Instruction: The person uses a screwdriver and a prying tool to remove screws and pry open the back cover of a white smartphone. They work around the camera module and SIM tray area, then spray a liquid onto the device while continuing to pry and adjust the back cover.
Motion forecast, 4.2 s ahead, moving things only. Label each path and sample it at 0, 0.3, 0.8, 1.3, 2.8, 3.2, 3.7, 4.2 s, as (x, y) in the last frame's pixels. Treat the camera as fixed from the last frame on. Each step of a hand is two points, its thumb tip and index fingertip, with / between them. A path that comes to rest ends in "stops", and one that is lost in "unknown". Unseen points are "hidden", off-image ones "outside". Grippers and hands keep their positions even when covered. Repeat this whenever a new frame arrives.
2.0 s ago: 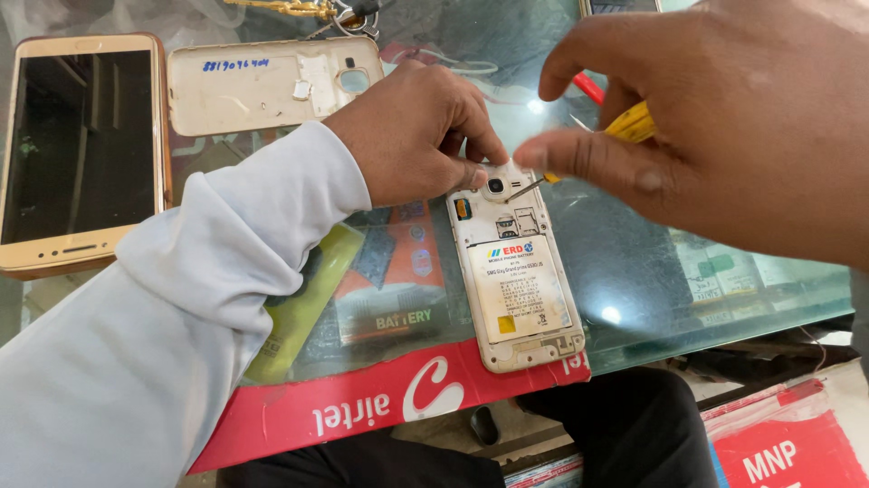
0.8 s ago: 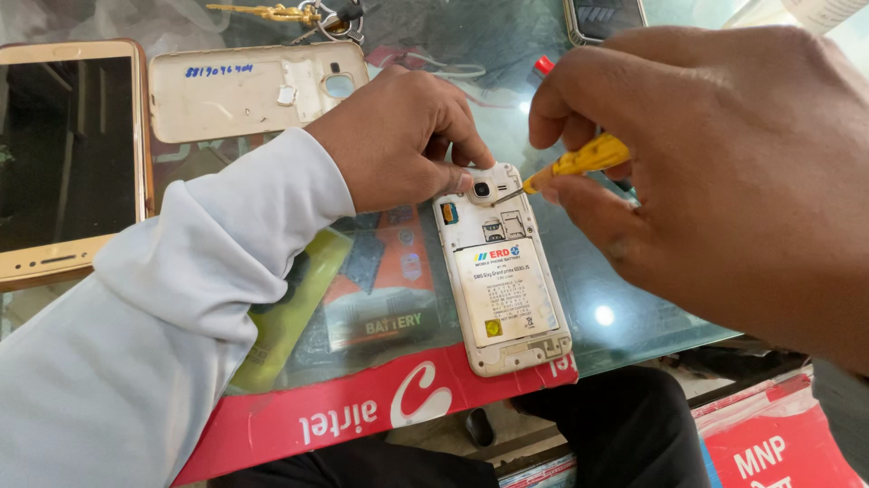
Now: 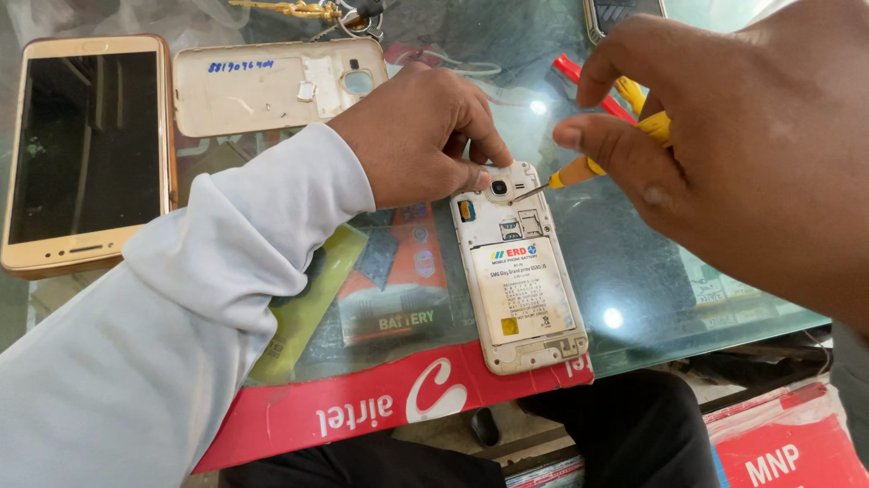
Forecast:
yellow-handled screwdriver: (608, 157) (634, 149) (673, 238) (649, 249) (651, 233) (652, 232) (672, 220) (689, 229)
left hand: (487, 185)/(506, 165) (488, 183)/(504, 165) (494, 199)/(506, 197) (503, 208)/(505, 177) outside (261, 88)/(255, 73) (461, 132)/(462, 114) (461, 171)/(506, 147)
right hand: (587, 146)/(606, 95) (620, 174)/(619, 131) (664, 241)/(687, 233) (636, 249)/(659, 241) (651, 234)/(672, 226) (653, 233)/(672, 222) (664, 227)/(683, 210) (673, 234)/(700, 204)

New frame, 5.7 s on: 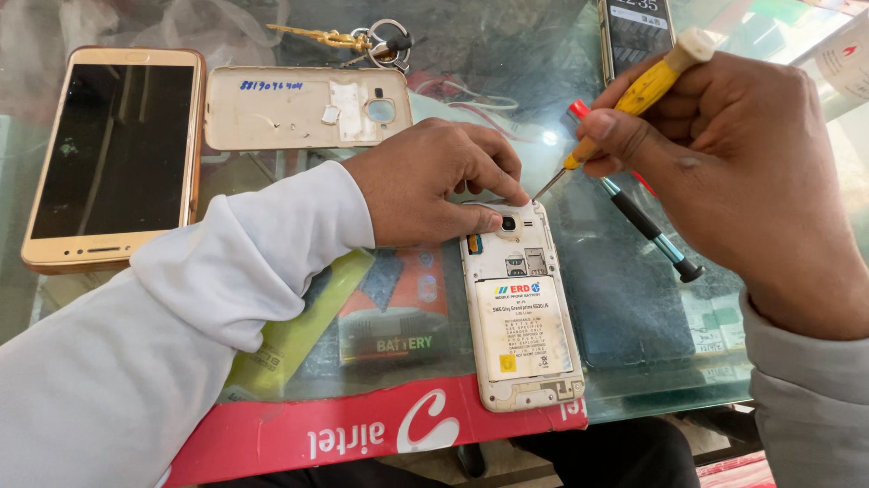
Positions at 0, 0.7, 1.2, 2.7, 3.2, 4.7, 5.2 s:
yellow-handled screwdriver: (625, 110) (623, 106) (619, 106) (593, 153) (587, 158) (600, 142) (604, 134)
right hand: (594, 112)/(603, 115) (592, 107)/(601, 110) (589, 104)/(598, 107) (597, 155)/(594, 114) (579, 137)/(597, 96) (573, 183)/(543, 101) (575, 164)/(552, 78)

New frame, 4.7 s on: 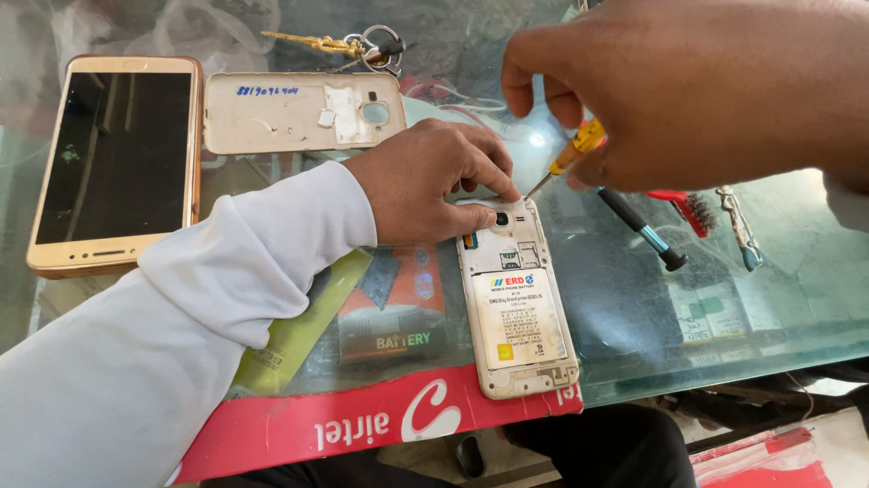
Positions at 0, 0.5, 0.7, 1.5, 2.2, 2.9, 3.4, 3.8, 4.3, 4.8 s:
yellow-handled screwdriver: (587, 140) (590, 132) (595, 126) (598, 129) (592, 152) (610, 153) (607, 264) (606, 261) (601, 273) (602, 264)
right hand: (562, 180)/(531, 102) (563, 162)/(538, 79) (550, 153)/(562, 81) (561, 169)/(554, 90) (592, 134)/(605, 106) (596, 178)/(571, 110) (589, 271)/(583, 235) (587, 260)/(593, 230) (585, 271)/(587, 237) (588, 264)/(583, 225)

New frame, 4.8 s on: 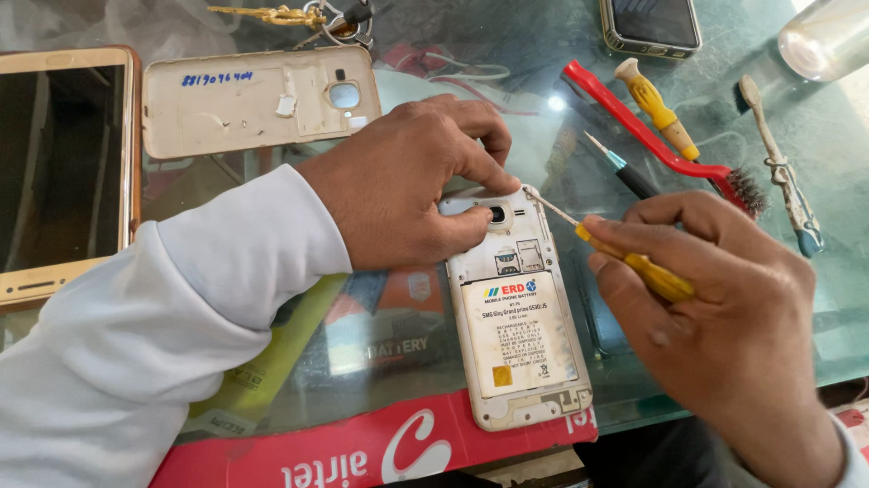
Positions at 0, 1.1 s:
yellow-handled screwdriver: (622, 253) (649, 222)
right hand: (605, 253)/(599, 209) (626, 230)/(602, 200)

